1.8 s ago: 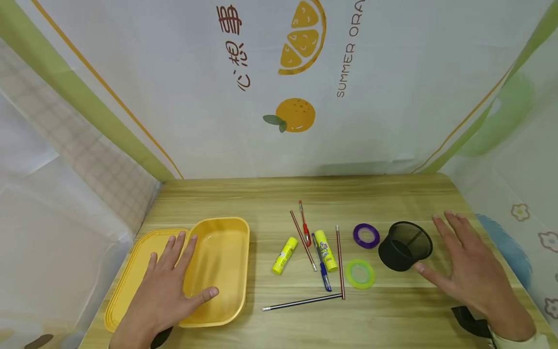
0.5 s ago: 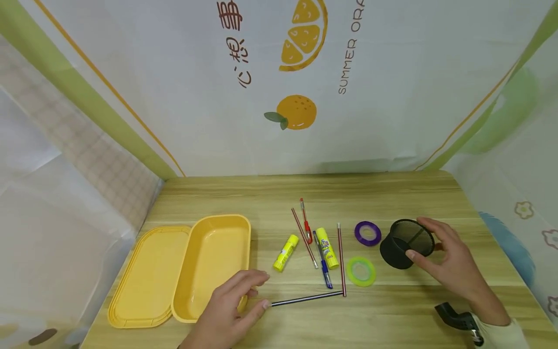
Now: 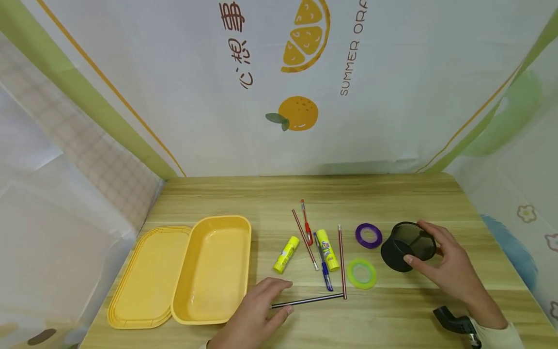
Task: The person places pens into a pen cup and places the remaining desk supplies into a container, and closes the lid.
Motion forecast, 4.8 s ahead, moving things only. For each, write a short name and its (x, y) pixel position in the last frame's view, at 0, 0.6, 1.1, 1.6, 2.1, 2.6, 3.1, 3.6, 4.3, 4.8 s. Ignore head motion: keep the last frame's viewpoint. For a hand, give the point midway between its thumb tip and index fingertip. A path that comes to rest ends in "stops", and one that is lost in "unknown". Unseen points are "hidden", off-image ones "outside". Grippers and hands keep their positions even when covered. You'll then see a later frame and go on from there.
black striped pencil: (305, 301) (305, 301) (307, 299) (305, 296) (308, 287) (315, 282) (318, 280) (325, 274) (340, 248) (354, 239)
left hand: (289, 298) (286, 301) (284, 309) (283, 308) (289, 306) (297, 291) (303, 275) (309, 260) (321, 237) (336, 230)

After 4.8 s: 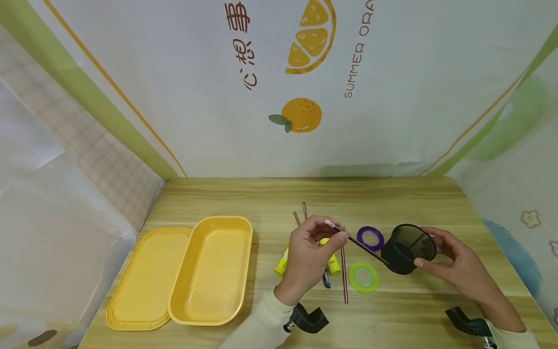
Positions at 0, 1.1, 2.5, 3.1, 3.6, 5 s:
black striped pencil: (357, 242) (394, 233) (402, 247) stops
left hand: (340, 233) (384, 219) (391, 233) (384, 231) (363, 229) (315, 254)

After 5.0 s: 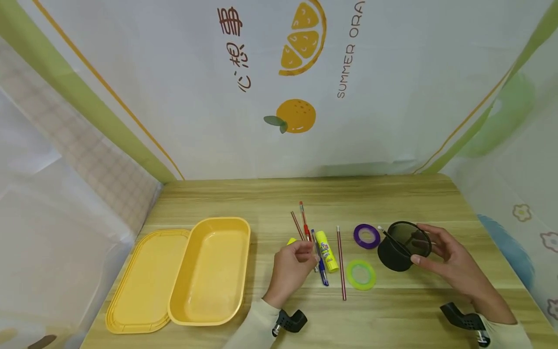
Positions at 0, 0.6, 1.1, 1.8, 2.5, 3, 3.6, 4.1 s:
red striped pencil: (303, 238) (303, 238) (304, 242) (305, 241) (305, 241) (307, 239) (316, 231) (320, 226)
left hand: (312, 252) (313, 259) (314, 260) (310, 264) (306, 261) (307, 263) (308, 260) (307, 254)

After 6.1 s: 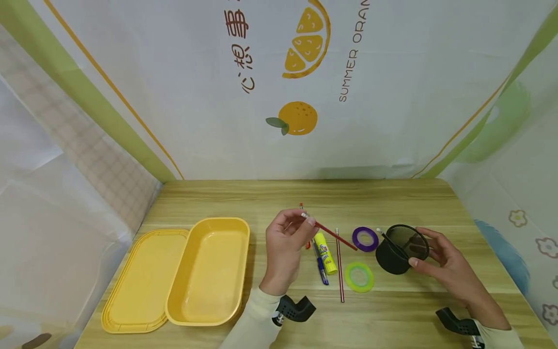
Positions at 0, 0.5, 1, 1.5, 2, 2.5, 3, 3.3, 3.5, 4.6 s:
red striped pencil: (330, 233) (344, 217) (369, 217) (384, 229) (389, 235) (392, 238) stops
left hand: (307, 218) (322, 204) (346, 201) (368, 208) (375, 214) (377, 218) (370, 217) (358, 212) (340, 210) (311, 234)

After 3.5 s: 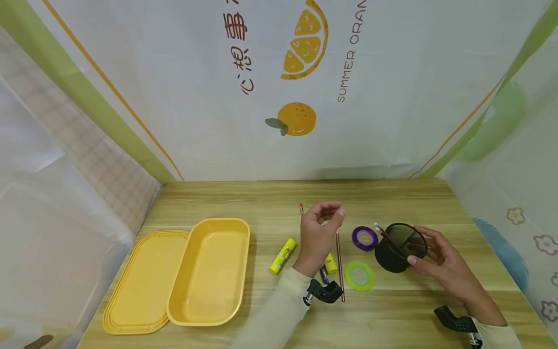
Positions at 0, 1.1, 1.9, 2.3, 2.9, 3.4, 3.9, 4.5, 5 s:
red pen: (302, 210) (302, 210) (303, 226) stops
yellow glue stick: (283, 256) (283, 256) (275, 261) (273, 252) (264, 249) (258, 248) stops
left hand: (339, 209) (311, 234) (306, 238) (306, 238) (306, 239) (304, 237) (300, 237) stops

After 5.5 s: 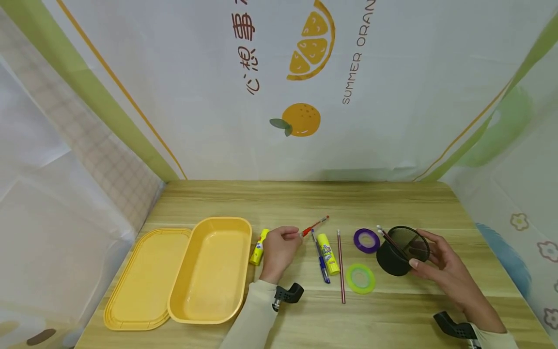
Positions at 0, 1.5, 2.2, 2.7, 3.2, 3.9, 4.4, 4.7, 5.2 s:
red pen: (312, 227) (314, 228) (350, 231) (370, 233) (380, 236) (390, 239) (390, 241) stops
left hand: (296, 234) (298, 212) (333, 213) (353, 215) (363, 221) (376, 225) (379, 227) (381, 229) (380, 233)

